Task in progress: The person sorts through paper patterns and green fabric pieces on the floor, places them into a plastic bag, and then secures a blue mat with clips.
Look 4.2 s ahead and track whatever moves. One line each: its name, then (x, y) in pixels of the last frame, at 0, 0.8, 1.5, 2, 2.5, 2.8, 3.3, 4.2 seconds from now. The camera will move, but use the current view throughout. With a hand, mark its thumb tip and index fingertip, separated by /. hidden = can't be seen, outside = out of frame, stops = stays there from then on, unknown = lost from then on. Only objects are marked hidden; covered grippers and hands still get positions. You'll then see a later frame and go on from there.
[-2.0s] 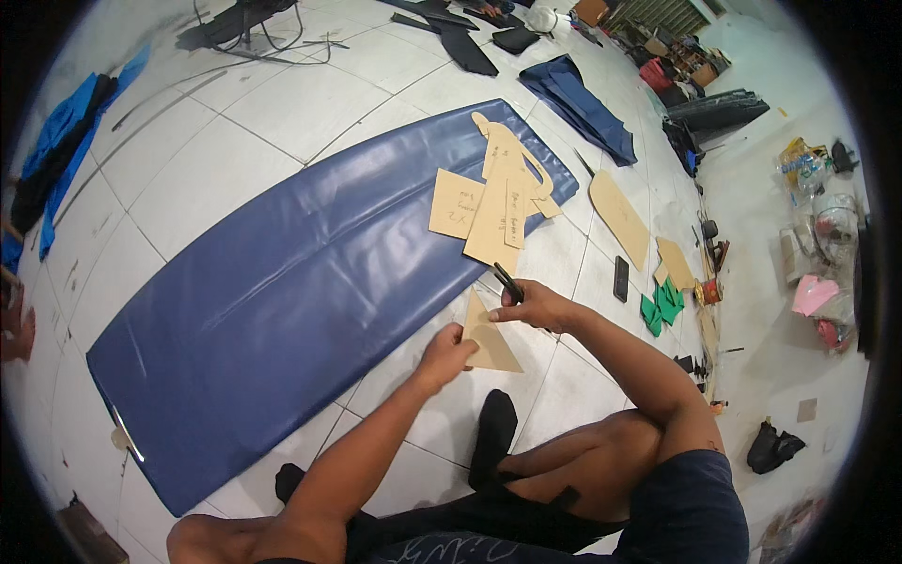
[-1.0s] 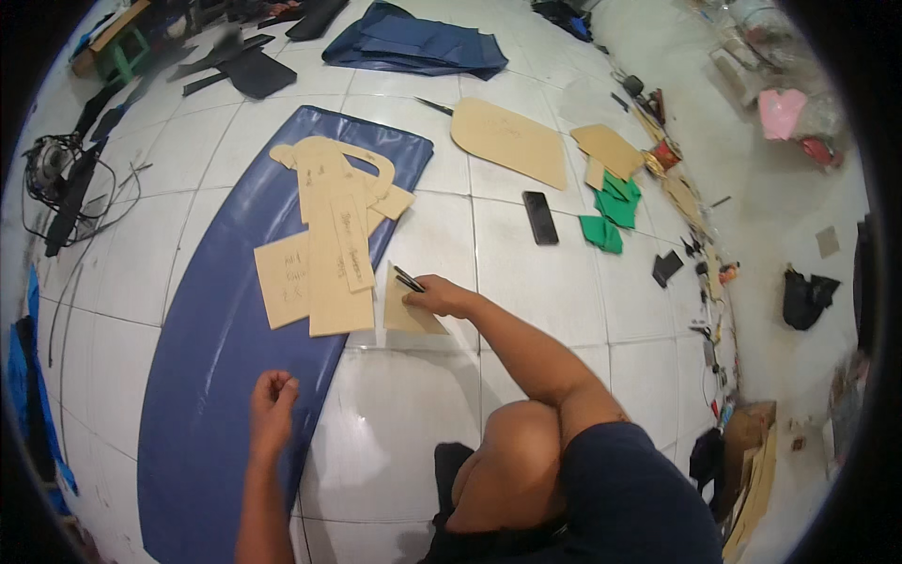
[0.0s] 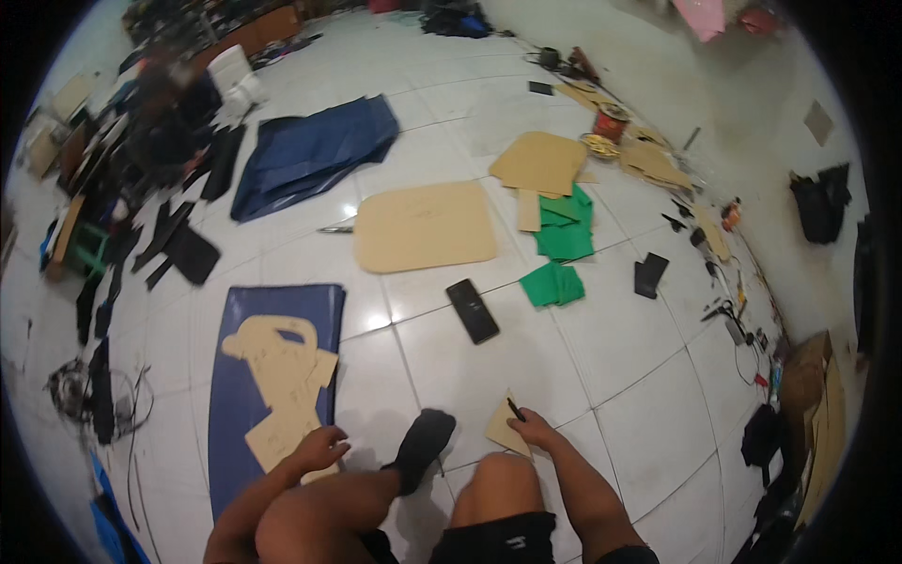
triangular tan paper pattern: (506, 429) (620, 237) (513, 182) (468, 144) (381, 159) (483, 372) (426, 266) (466, 418)
black pens: (516, 410) (633, 219) (522, 167) (468, 131) (381, 128) (457, 349) (429, 237) (460, 389)
clear plastic bag: (505, 118) (505, 118) (505, 118) (472, 125) (372, 124) (370, 261) (418, 468) hidden
right hand: (508, 421)/(513, 419) (624, 230)/(634, 239) (515, 175)/(520, 177) (465, 137)/(470, 135) (383, 149)/(380, 151) (479, 356)/(464, 365) (425, 254)/(425, 260) (458, 393)/(459, 403)

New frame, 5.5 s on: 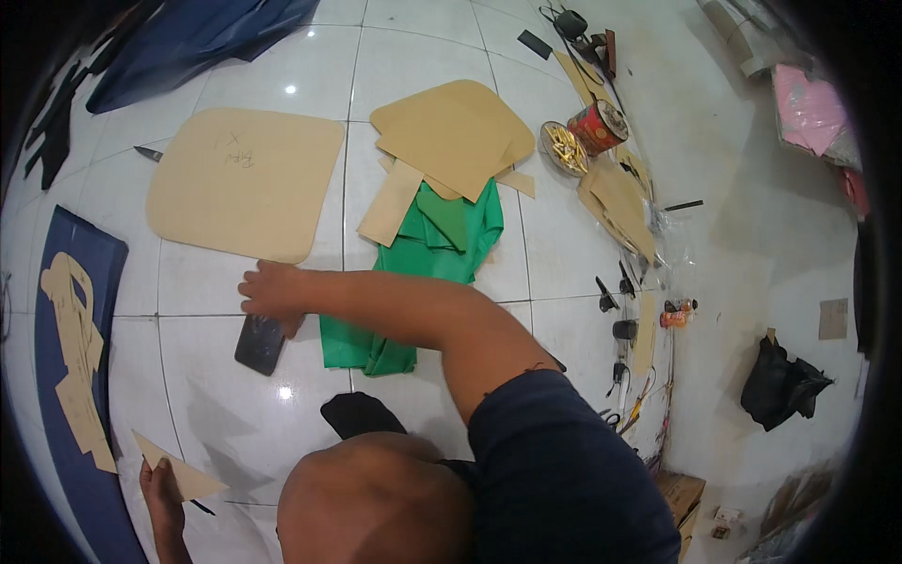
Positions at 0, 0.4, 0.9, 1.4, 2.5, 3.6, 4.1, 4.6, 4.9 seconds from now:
triangular tan paper pattern: (180, 474) (185, 469) (201, 457) (185, 469) (227, 377) (413, 194) (151, 396) (165, 457) (174, 486)
clear plastic bag: hidden hidden hidden outside hidden (194, 540) (180, 506) (213, 520) (209, 525)
black smartphone: (262, 340) (439, 219) (580, 289) hidden (556, 299) stops
left hand: (162, 460)/(165, 452) (168, 456)/(170, 448) (170, 441)/(176, 437) (163, 463)/(170, 456) (144, 415)/(159, 399) (183, 476)/(153, 479) (173, 523)/(145, 494) (193, 518)/(162, 493) (197, 493)/(179, 486)
right hand: (292, 330)/(257, 307) (447, 251)/(461, 203) (578, 290)/(593, 292) (512, 199)/(514, 182) (254, 400)/(247, 389) (443, 215)/(438, 210) (161, 405)/(158, 396) (232, 242)/(260, 207) (303, 191)/(354, 174)

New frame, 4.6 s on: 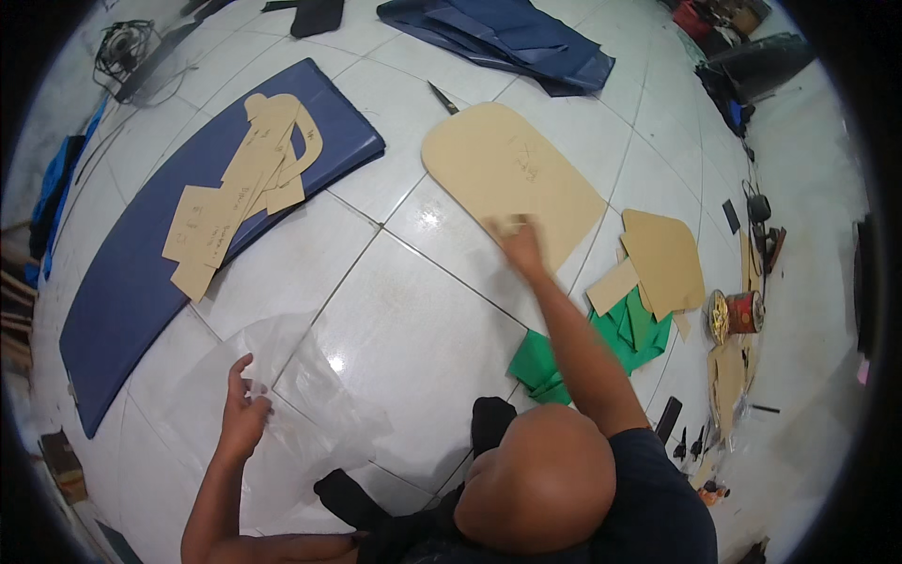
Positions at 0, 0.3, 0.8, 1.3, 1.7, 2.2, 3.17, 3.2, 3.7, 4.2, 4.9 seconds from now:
triangular tan paper pattern: (306, 337) (280, 365) (247, 402) (247, 402) hidden hidden hidden hidden hidden hidden hidden
clear plastic bag: (275, 416) (267, 417) (266, 411) (259, 417) (247, 421) (308, 410) (266, 408) (270, 406) (321, 396) (325, 377) (273, 397)
large rounded rectangular paper pattern: (513, 180) (509, 187) (519, 211) (449, 309) (376, 357) (298, 419) (253, 419) (257, 419) (305, 414) (297, 406) (260, 410)
stack of rounded tan paper patterns: (662, 262) (662, 262) (662, 262) (662, 262) (662, 262) (662, 262) (635, 264) (645, 265) (656, 256) (512, 255) (405, 300)
left hand: (265, 403)/(249, 358) (299, 387)/(269, 366) (319, 375)/(289, 345) (299, 394)/(294, 380) (307, 404)/(296, 366) (303, 402)/(293, 355) (288, 396)/(286, 366) (284, 398)/(281, 367) (290, 350)/(296, 320) (324, 351)/(322, 308) (328, 344)/(312, 293)
right hand: (485, 227)/(517, 218) (545, 230)/(583, 245) (584, 266)/(592, 249) (550, 317)/(545, 296) (475, 327)/(467, 309) (365, 413)/(358, 381) (659, 287)/(659, 289) (644, 289)/(646, 291) (672, 284)/(676, 281) (544, 290)/(555, 275) (436, 355)/(441, 323)

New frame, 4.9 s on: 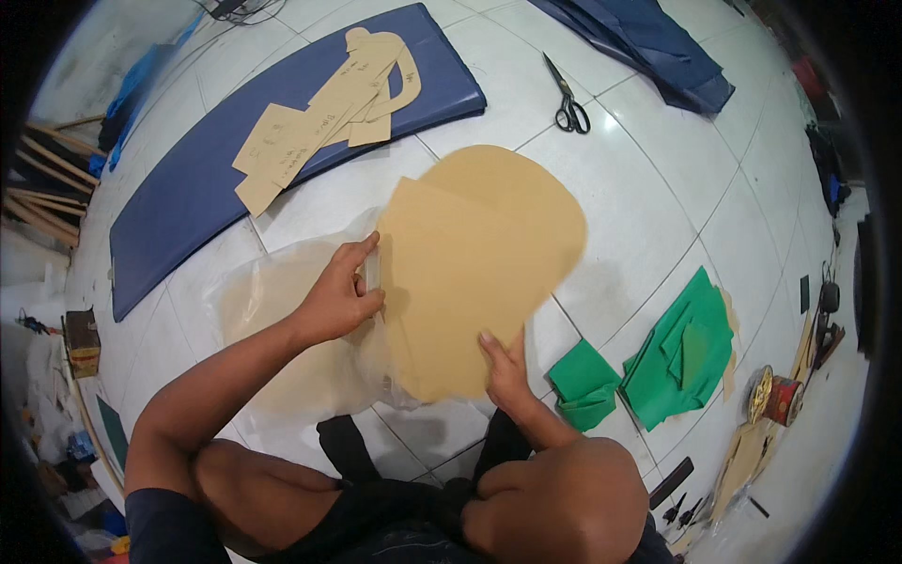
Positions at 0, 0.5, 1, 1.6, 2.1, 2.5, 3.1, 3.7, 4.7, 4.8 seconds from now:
clear plastic bag: (303, 331) (314, 326) (307, 334) (314, 335) (318, 346) (312, 342) (322, 330) (312, 340) stops
large rounded rectangular paper pattern: (289, 338) (280, 320) hidden hidden hidden hidden hidden hidden hidden hidden
stack of rounded tan paper patterns: (472, 268) (438, 270) (421, 281) (298, 338) (334, 362) (331, 355) (320, 347) hidden hidden hidden
stack of green fabric pieces: (681, 352) (681, 352) (681, 352) (681, 352) (687, 359) (684, 356) (685, 351) (665, 305) (652, 242) (649, 236)
left hand: (378, 292)/(376, 235) (398, 277)/(383, 238) (392, 301)/(387, 258) (348, 308)/(351, 267) (365, 298)/(364, 265) (351, 290)/(349, 257) (383, 288)/(376, 259) (528, 283)/(522, 253) (471, 213)/(471, 195) (388, 196)/(378, 177)
right hand: (485, 334)/(501, 303) (392, 373)/(387, 356) (501, 279)/(516, 269) (441, 325)/(443, 315) (692, 380)/(707, 404) (702, 351)/(714, 373) (708, 365)/(704, 373) (694, 318)/(692, 325) (672, 270)/(662, 260) (670, 261)/(660, 250)

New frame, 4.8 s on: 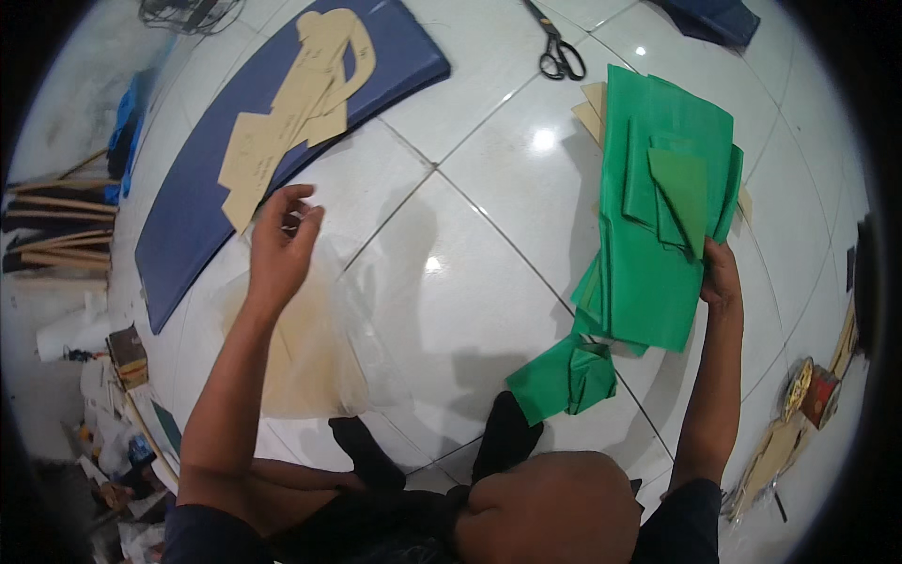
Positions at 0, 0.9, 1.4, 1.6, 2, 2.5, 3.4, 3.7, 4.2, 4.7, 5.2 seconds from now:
clear plastic bag: (310, 343) (278, 344) (282, 340) (287, 330) (290, 310) (313, 321) (536, 296) (647, 229) (810, 239) (826, 213) (826, 213)
stack of green fabric pieces: (662, 209) (381, 372) (357, 379) (270, 355) (247, 336) (277, 353) (528, 329) (631, 235) (818, 251) (825, 210) (825, 210)
small folded green fabric: (562, 378) (562, 378) (562, 378) (562, 378) (562, 378) (549, 362) hidden hidden hidden hidden hidden
long folded blue mat: (254, 141) (254, 141) (254, 141) (254, 141) (254, 141) (254, 141) (254, 141) (254, 141) (254, 141) (236, 165) (246, 173)
left hand: (323, 213)/(313, 193) (289, 345)/(283, 327) (333, 347)/(332, 324) (366, 369)/(361, 338) (289, 333)/(294, 316) (332, 324)/(340, 303) (625, 337)/(634, 280) (444, 277)/(449, 248) (236, 344)/(230, 331) (257, 313)/(266, 317) (222, 247)/(237, 249)
right hand: (696, 234)/(684, 215) (431, 369)/(404, 324) (374, 368)/(372, 345) (294, 333)/(289, 300) (428, 344)/(430, 322) (573, 360)/(604, 352) (547, 288)/(566, 227) (788, 233)/(781, 223) (784, 171)/(791, 160) (456, 63)/(474, 40) (434, 42)/(481, 44)

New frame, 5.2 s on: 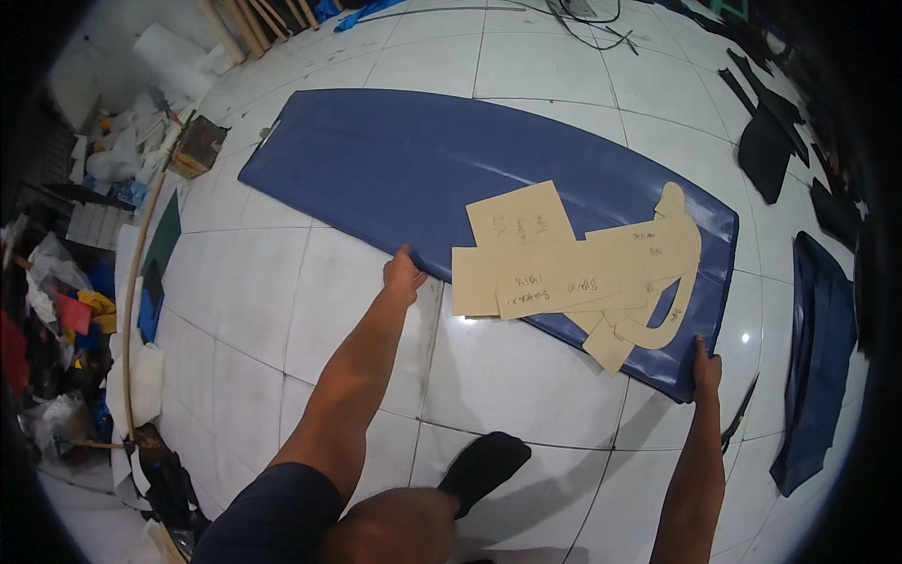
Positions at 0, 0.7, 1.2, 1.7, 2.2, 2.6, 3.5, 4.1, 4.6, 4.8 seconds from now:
clear plastic bag: outside outside outside outside outside outside (731, 553) (685, 483) (731, 536) (753, 553)
stack of green fabric pieces: outside outside outside outside outside outside (733, 548) (686, 478) (711, 538) outside
long folded blue mat: (486, 204) (509, 214) (553, 218) (478, 272) stops
left hand: (407, 244)/(412, 253) (400, 252)/(406, 255) (445, 344)/(440, 342) (406, 359)/(409, 343) (561, 467)/(574, 451) (566, 427)/(569, 412) (548, 456)/(541, 437) (589, 476)/(590, 459) (652, 552)/(660, 522) unknown
right hand: (699, 335)/(708, 356) (700, 336)/(698, 347) (683, 351)/(677, 364) (627, 472)/(624, 471) outside outside (705, 526)/(705, 523) (712, 543)/(728, 549) unknown

